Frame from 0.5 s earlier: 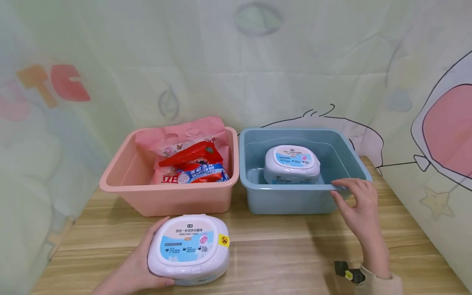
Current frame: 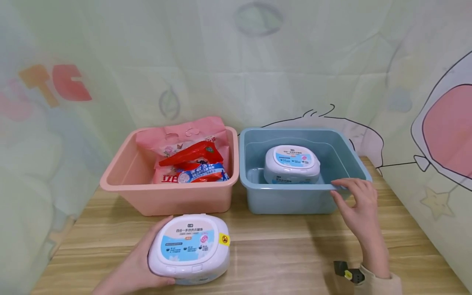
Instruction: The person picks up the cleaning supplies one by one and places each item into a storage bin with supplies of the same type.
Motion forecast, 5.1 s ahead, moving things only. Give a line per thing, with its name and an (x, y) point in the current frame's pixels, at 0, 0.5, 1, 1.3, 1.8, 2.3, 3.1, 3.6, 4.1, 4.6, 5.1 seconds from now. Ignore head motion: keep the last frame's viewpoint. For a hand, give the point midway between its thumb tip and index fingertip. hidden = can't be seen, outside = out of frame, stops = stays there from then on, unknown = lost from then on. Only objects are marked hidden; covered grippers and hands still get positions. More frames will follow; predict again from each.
white laundry pod box with blue label: (190, 249) (193, 249) (198, 250) (203, 252) (212, 255) (223, 253) (234, 243) (241, 231) (249, 215) (262, 203) (274, 175)
left hand: (168, 242) (172, 246) (178, 247) (181, 247) (188, 246) (196, 243) (204, 232) (207, 221) (212, 207) (222, 197) (232, 171)

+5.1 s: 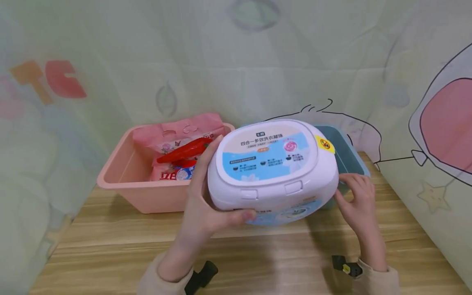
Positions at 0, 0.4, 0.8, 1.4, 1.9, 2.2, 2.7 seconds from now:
white laundry pod box with blue label: (273, 172) (274, 170) (279, 154) (288, 136) (293, 124) (294, 123) (297, 124)
left hand: (231, 168) (230, 168) (237, 153) (249, 129) (256, 116) (259, 113) (265, 111)
right hand: (323, 184) (320, 197) stops

